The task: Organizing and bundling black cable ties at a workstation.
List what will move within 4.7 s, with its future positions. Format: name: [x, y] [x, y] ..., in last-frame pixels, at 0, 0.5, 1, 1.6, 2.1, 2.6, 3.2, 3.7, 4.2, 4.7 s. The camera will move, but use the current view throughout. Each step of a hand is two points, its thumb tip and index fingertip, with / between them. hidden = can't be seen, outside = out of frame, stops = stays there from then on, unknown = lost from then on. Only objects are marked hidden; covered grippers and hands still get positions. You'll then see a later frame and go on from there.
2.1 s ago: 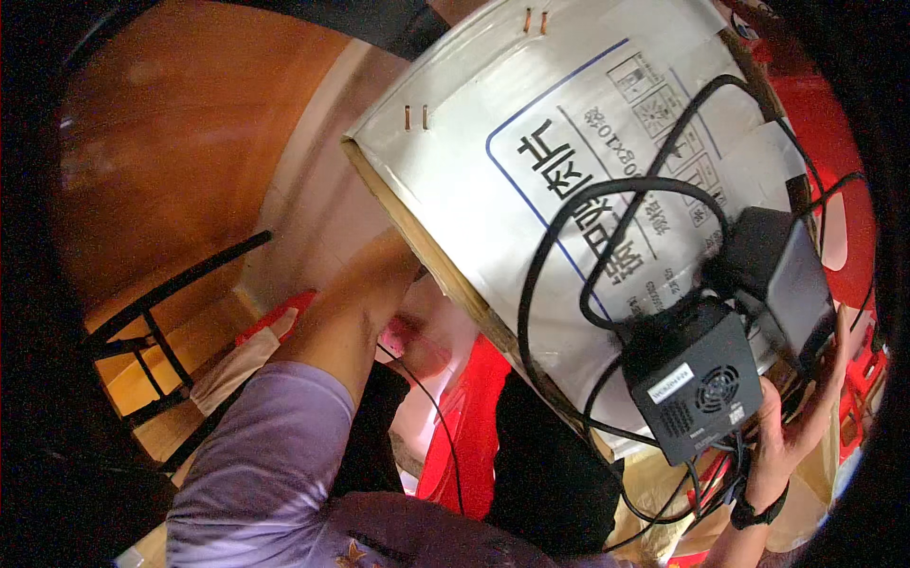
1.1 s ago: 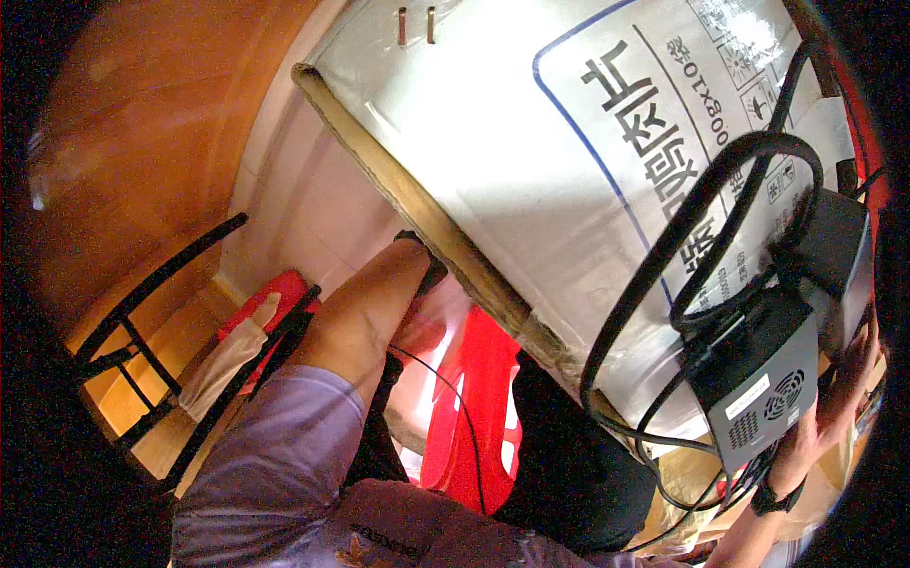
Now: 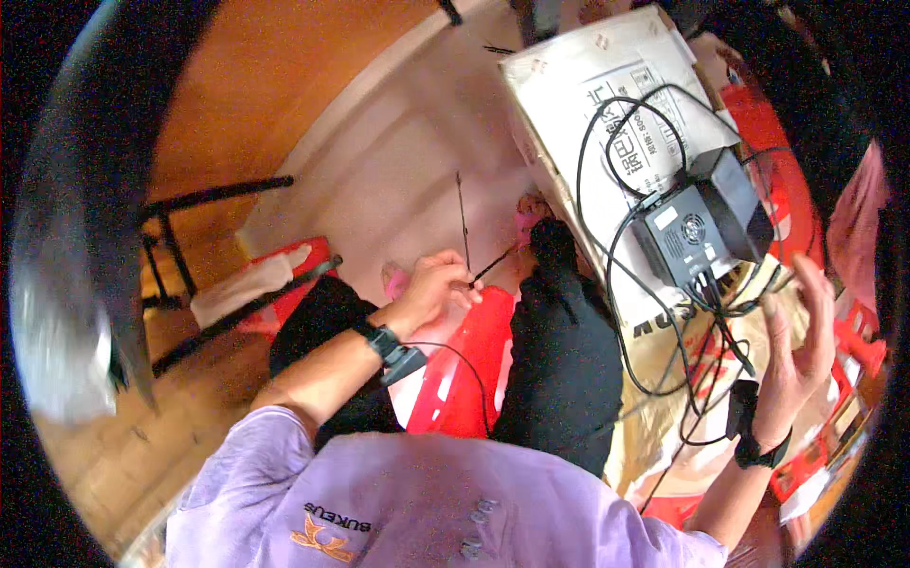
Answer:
black hinged rib: [471, 270] [378, 450] hidden hidden [404, 184] hidden hidden hidden [232, 437] [113, 369]
pile of black ribs: hidden [120, 312] [120, 312] [120, 312] [120, 312] [120, 312] [120, 312] [120, 312] [120, 312] [96, 330]
left hand: [469, 272]/[467, 272] [392, 488]/[386, 485] [480, 376]/[480, 355] [482, 316]/[489, 320] [450, 329]/[448, 301] [448, 330]/[452, 311] [319, 360]/[356, 373] [360, 345]/[357, 315] [138, 341]/[77, 333] [122, 334]/[97, 313]
right hand: [774, 303]/[798, 265] [367, 481]/[370, 463] [452, 392]/[460, 380] [525, 261]/[526, 249] [474, 212]/[463, 185] [501, 227]/[490, 196] [539, 220]/[518, 190] [479, 238]/[456, 214] [284, 471]/[262, 458] [111, 422]/[74, 376]

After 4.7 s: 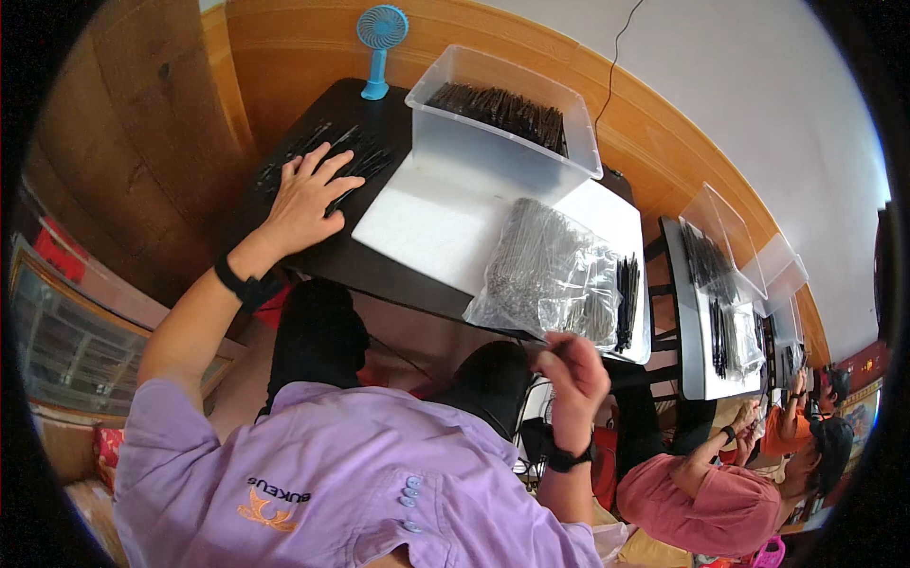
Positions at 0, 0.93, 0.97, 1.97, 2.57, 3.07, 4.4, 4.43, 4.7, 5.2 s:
black hinged rib: [523, 338] [642, 322] [640, 321] [635, 317] [635, 317] [624, 310] [439, 247] [450, 252] [463, 256] [453, 249]
pile of black ribs: [327, 163] [339, 172] [337, 171] [352, 176] stops
left hand: [343, 211]/[362, 182] [315, 119]/[306, 109] [318, 120]/[309, 114] [345, 144]/[328, 124] [345, 177]/[331, 140] [510, 307]/[538, 243] [447, 243]/[460, 262] [448, 237]/[463, 258] [452, 245]/[471, 264] [431, 324]/[460, 325]
right hand: [548, 359]/[554, 344] [628, 340]/[628, 330] [627, 340]/[628, 330] [628, 333]/[628, 322] [618, 327]/[621, 316] [605, 317]/[615, 303] [668, 402]/[713, 341] [707, 452]/[777, 354] outside/[833, 404] [743, 544]/[819, 476]

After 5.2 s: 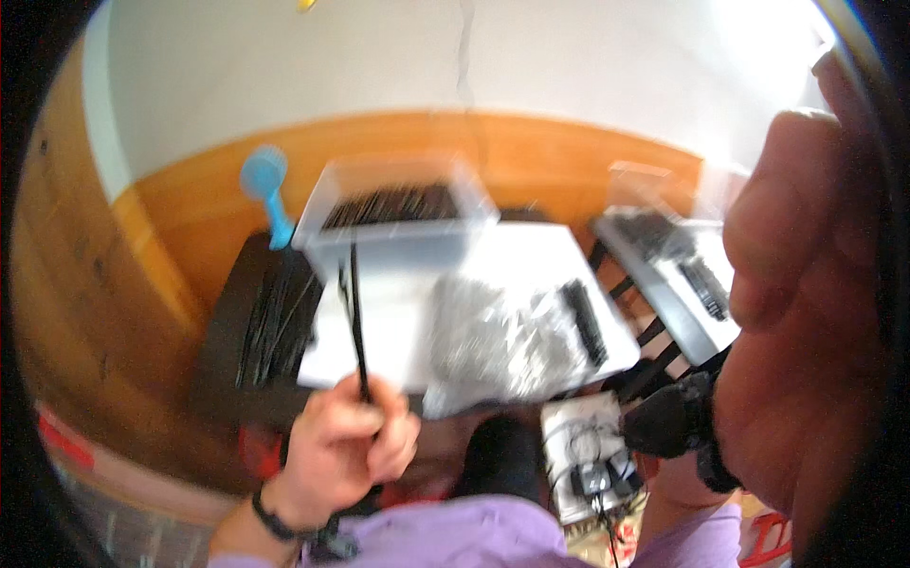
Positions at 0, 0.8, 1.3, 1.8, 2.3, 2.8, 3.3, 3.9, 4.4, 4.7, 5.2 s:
black hinged rib: [358, 348] [461, 333] [456, 344] [490, 341] [517, 337] [511, 349] [500, 370] [494, 367] [515, 389] [438, 430] [497, 370]
thin silver hooked wire: hidden hidden hidden hidden [549, 338] [545, 358] [521, 386] [552, 363] [530, 378] [534, 353] [520, 362]
left hand: [362, 421]/[392, 414] [462, 370]/[473, 354] [470, 378]/[482, 372] [509, 373]/[518, 368] [543, 349]/[542, 361] [531, 372]/[530, 384] [515, 403]/[513, 414] [507, 381]/[514, 405] [519, 425]/[511, 435] [431, 475]/[421, 472] [485, 414]/[473, 416]

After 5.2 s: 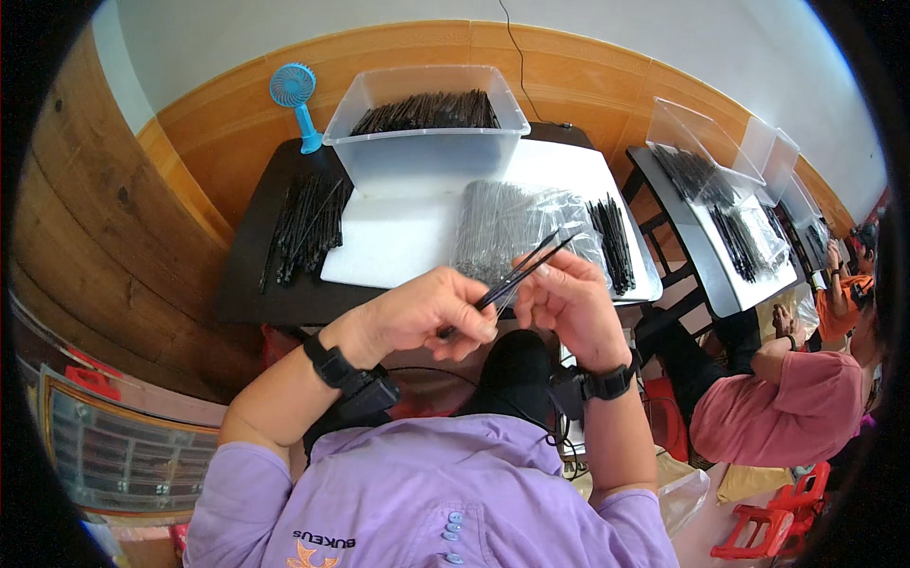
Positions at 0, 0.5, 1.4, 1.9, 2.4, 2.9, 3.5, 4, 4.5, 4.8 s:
black hinged rib: [505, 285] [517, 220] [487, 211] [463, 242] [483, 298] [499, 301] [447, 307] [460, 317] [474, 325] [479, 325]
thin silver hooked wire: [529, 280] [588, 229] [580, 260] [513, 303] [511, 304] [513, 317] [554, 311] [597, 339] [554, 316] [552, 317]
left hand: [491, 330]/[479, 331] [526, 249]/[513, 257] [485, 227]/[498, 240] [467, 256]/[475, 255] [468, 294]/[482, 321] [461, 339]/[467, 339] [436, 290]/[444, 274] [454, 309]/[468, 278] [471, 330]/[488, 294] [475, 333]/[493, 300]
right hand: [539, 261]/[526, 270] [588, 223]/[580, 239] [583, 254]/[572, 263] [529, 277]/[523, 281] [515, 277]/[498, 268] [518, 283]/[508, 283] [567, 297]/[559, 289] [588, 334]/[591, 319] [571, 310]/[551, 309] [560, 315]/[541, 312]

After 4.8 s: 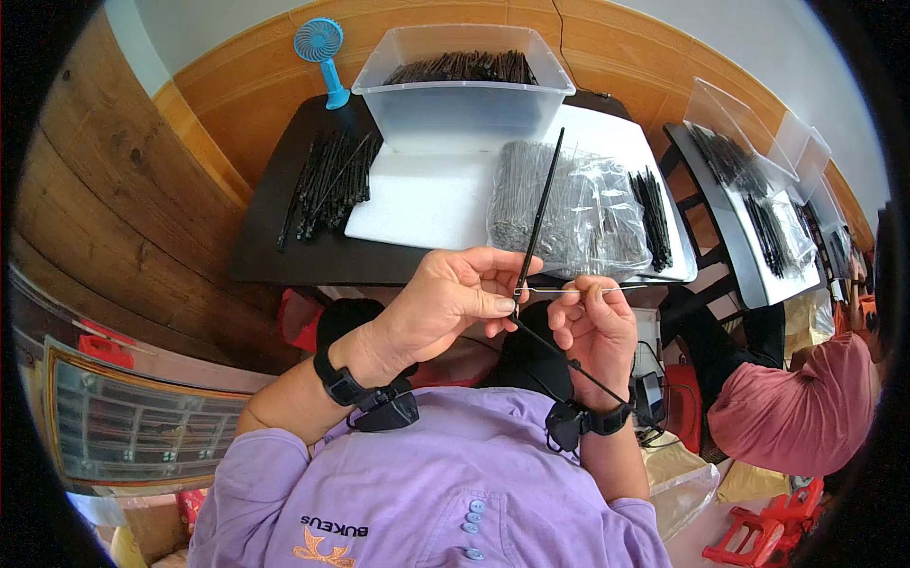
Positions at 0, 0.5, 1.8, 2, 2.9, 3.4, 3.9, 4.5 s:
black hinged rib: [519, 291] [523, 297] [481, 332] [465, 322] [502, 331] [535, 319] [549, 327] [564, 331]
thin silver hooked wire: [594, 288] [593, 300] [547, 337] [520, 297] [541, 338] [554, 339] [559, 347] [566, 350]
left hand: [515, 299]/[534, 265] [515, 302]/[543, 270] [521, 339]/[527, 334] [508, 312]/[509, 319] [534, 340]/[533, 339] [541, 343]/[536, 339] [545, 339]/[538, 345] [554, 344]/[548, 347]
right hand: [603, 286]/[582, 282] [608, 303]/[595, 292] [582, 331]/[561, 315] [533, 377]/[534, 338] [579, 327]/[564, 323] [573, 336]/[568, 329] [570, 350]/[573, 344] [582, 352]/[594, 342]

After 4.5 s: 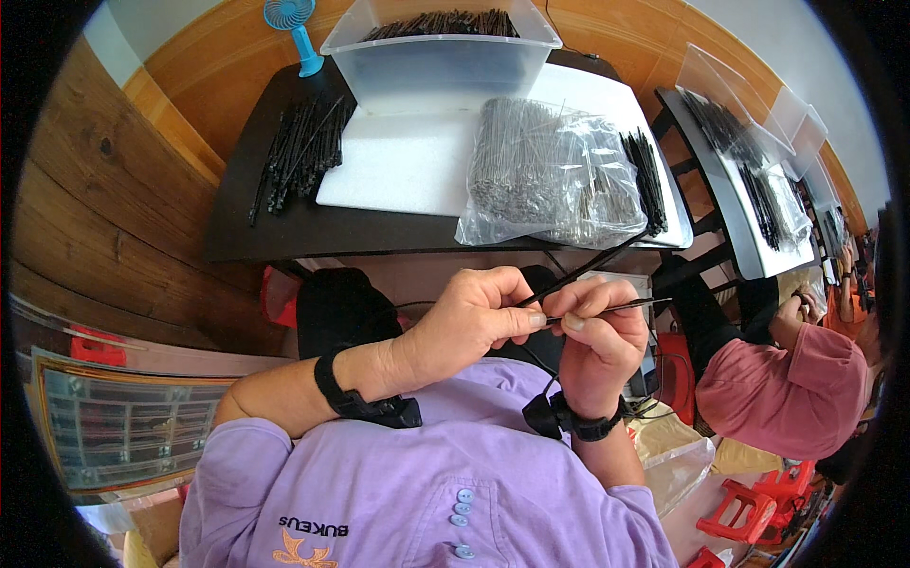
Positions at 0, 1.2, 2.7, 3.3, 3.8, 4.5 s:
black hinged rib: [555, 300] [566, 307] [567, 314] [554, 301] [551, 303] [561, 314]
left hand: [544, 314]/[537, 317] [551, 324]/[543, 332] [541, 340]/[531, 330] [530, 322]/[517, 317] [531, 324]/[521, 320] [545, 330]/[534, 324]
right hand: [575, 322]/[588, 311] [585, 324]/[616, 304] [573, 333]/[591, 310] [552, 313]/[558, 303] [553, 322]/[561, 309] [573, 338]/[581, 327]

